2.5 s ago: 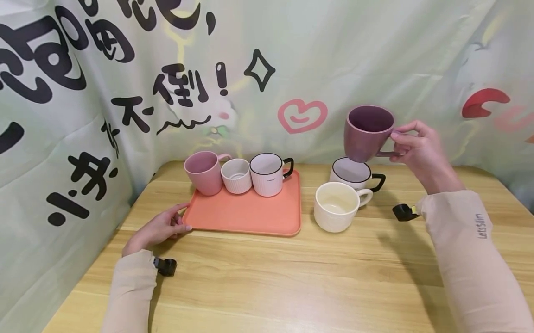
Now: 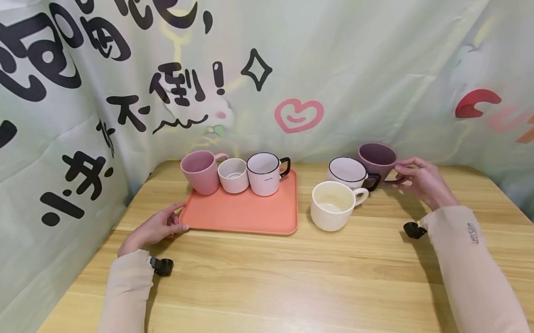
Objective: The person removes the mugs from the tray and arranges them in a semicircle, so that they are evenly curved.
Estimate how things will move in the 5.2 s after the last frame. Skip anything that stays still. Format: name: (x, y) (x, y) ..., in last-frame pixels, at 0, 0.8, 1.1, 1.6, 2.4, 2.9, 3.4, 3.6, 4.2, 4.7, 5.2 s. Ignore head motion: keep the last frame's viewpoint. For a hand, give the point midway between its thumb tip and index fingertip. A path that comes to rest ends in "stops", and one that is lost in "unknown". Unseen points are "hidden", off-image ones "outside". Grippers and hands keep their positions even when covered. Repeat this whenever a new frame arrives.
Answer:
right hand: (403, 166) (402, 164) (400, 164) (401, 165) (403, 165) (406, 164) (408, 133) (395, 127) (359, 123) (332, 125) (309, 133)

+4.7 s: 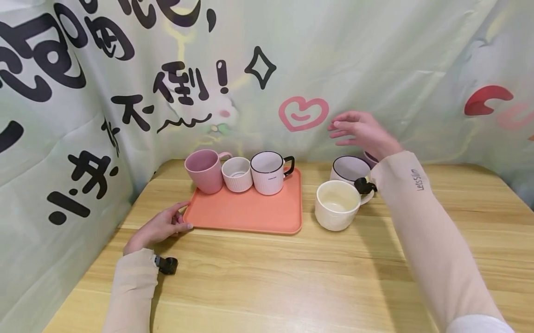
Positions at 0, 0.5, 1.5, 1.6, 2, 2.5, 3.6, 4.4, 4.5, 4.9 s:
tall white mug with black rim and handle: (268, 173) (268, 173) (268, 173) (271, 175) (273, 174) (278, 165) (297, 142) (329, 135) (333, 134) (348, 135)
right hand: (337, 123) (314, 131) (294, 159) (295, 164) (294, 165) (298, 155) (323, 134) (355, 133) (360, 133) (377, 134)

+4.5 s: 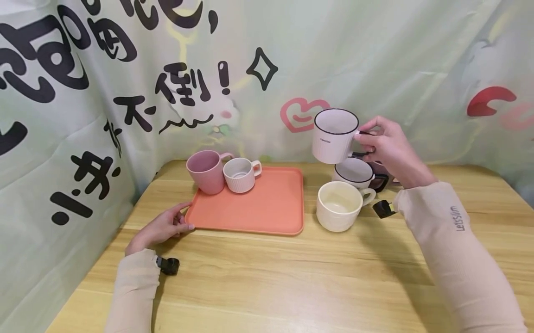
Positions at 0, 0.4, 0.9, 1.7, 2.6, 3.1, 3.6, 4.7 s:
tall white mug with black rim and handle: (335, 135) (349, 136) (366, 134) (394, 136) (426, 138) (441, 139) (444, 148) (420, 172)
right hand: (362, 134) (378, 135) (398, 133) (426, 136) (462, 140) (480, 142) (476, 151) (441, 177)

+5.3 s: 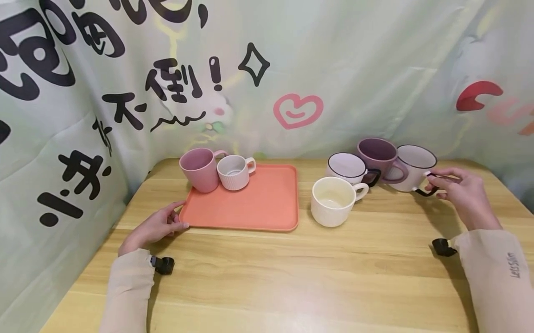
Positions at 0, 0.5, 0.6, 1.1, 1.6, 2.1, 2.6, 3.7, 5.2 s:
right hand: (433, 175) (435, 177) (435, 177) (449, 155) (416, 123) (367, 117) (335, 116) (280, 135) (254, 159)

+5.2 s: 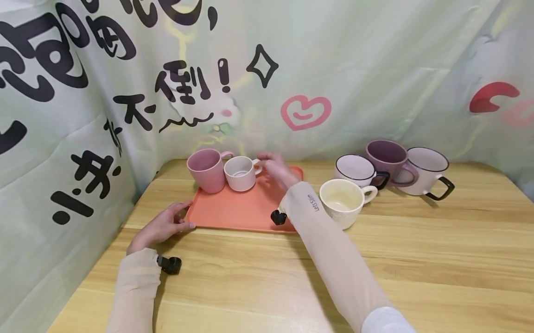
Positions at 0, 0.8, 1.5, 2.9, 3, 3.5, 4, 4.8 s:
small white ribbed cup: (239, 174) (243, 176) (246, 161) (260, 147) (263, 145) (283, 137) (308, 136) (341, 141)
right hand: (261, 160) (261, 177) (265, 165) (282, 149) (285, 147) (308, 142) (334, 142) (368, 147)

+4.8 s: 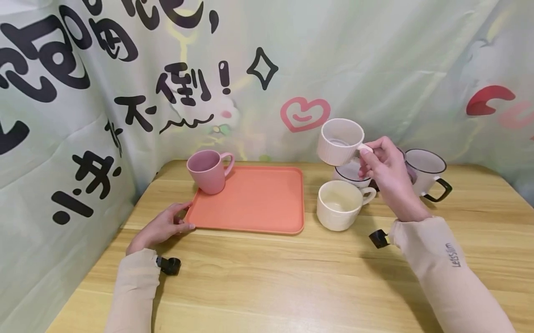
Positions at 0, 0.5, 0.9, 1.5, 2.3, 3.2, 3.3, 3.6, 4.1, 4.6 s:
small white ribbed cup: (340, 142) (363, 144) (381, 147) (415, 152) (460, 163) (491, 169) (492, 171) (489, 177) (467, 193) (457, 195)
right hand: (367, 149) (392, 153) (411, 158) (447, 166) (498, 180) (520, 191) (521, 191) (520, 193) (497, 201) (474, 212)

